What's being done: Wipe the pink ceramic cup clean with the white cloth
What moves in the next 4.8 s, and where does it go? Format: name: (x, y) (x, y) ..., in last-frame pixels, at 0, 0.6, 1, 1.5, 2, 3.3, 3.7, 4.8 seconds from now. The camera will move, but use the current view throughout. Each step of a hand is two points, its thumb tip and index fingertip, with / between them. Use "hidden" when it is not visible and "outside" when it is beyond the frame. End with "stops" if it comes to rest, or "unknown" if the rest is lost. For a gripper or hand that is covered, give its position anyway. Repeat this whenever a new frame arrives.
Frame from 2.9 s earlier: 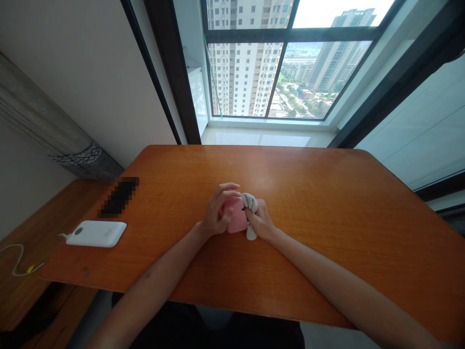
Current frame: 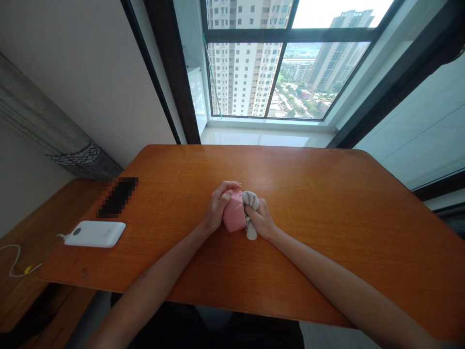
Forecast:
white cloth: (251, 208) (251, 208) (252, 206) (252, 207) (251, 208) (251, 208) (254, 210) (259, 220)
left hand: (231, 191)/(240, 190) (236, 191)/(242, 192) (232, 195)/(240, 190) (239, 202)/(244, 194) (234, 188)/(241, 193) (229, 187)/(239, 190) (230, 206)/(239, 190) (235, 248)/(242, 202)
right hand: (244, 206)/(249, 213) (244, 206)/(250, 213) (244, 203)/(247, 211) (244, 203)/(250, 211) (244, 207)/(250, 214) (243, 205)/(247, 212) (246, 203)/(248, 210) (247, 218)/(246, 220)

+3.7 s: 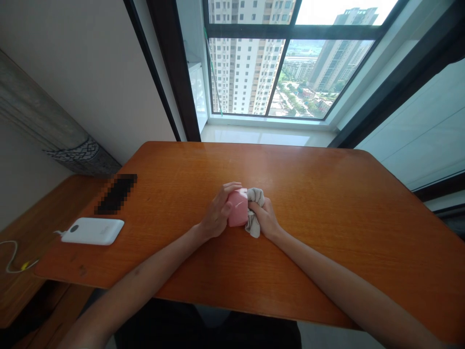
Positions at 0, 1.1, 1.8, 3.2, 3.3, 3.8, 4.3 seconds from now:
pink ceramic cup: (237, 207) (239, 217) (238, 219) hidden hidden (239, 221) (242, 209)
white cloth: (254, 208) (259, 219) (258, 220) (244, 206) (241, 211) (249, 208) (249, 202)
left hand: (230, 205)/(239, 188) (234, 247)/(242, 201) (236, 249)/(243, 196) unknown
right hand: (246, 202)/(249, 209) (247, 217)/(246, 219) (247, 219)/(245, 221) (251, 224)/(247, 200) (248, 232)/(244, 204) (249, 222)/(247, 200) (250, 208)/(247, 190)

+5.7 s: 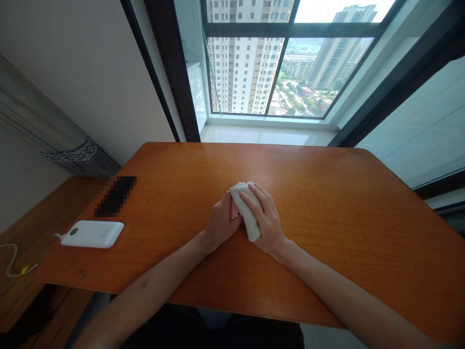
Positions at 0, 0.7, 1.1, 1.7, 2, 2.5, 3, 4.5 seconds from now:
white cloth: (246, 207) (251, 204) (248, 206) (254, 201) (252, 203) (253, 203) (248, 205) (256, 200)
right hand: (246, 214)/(243, 193) (250, 211)/(248, 189) (249, 212)/(246, 191) (252, 208)/(250, 187) (251, 209)/(249, 188) (251, 209)/(250, 188) (249, 212)/(248, 190) (253, 207)/(253, 186)

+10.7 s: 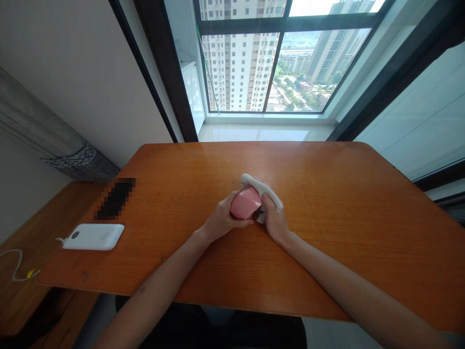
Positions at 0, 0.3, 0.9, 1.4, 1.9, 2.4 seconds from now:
white cloth: (262, 194) (256, 197) (260, 196) (263, 195) (255, 201) (252, 202)
right hand: (263, 194)/(252, 181) (256, 205)/(251, 184) (261, 200)/(250, 184) (264, 199)/(251, 183) (257, 207)/(248, 187) (256, 210)/(247, 188)

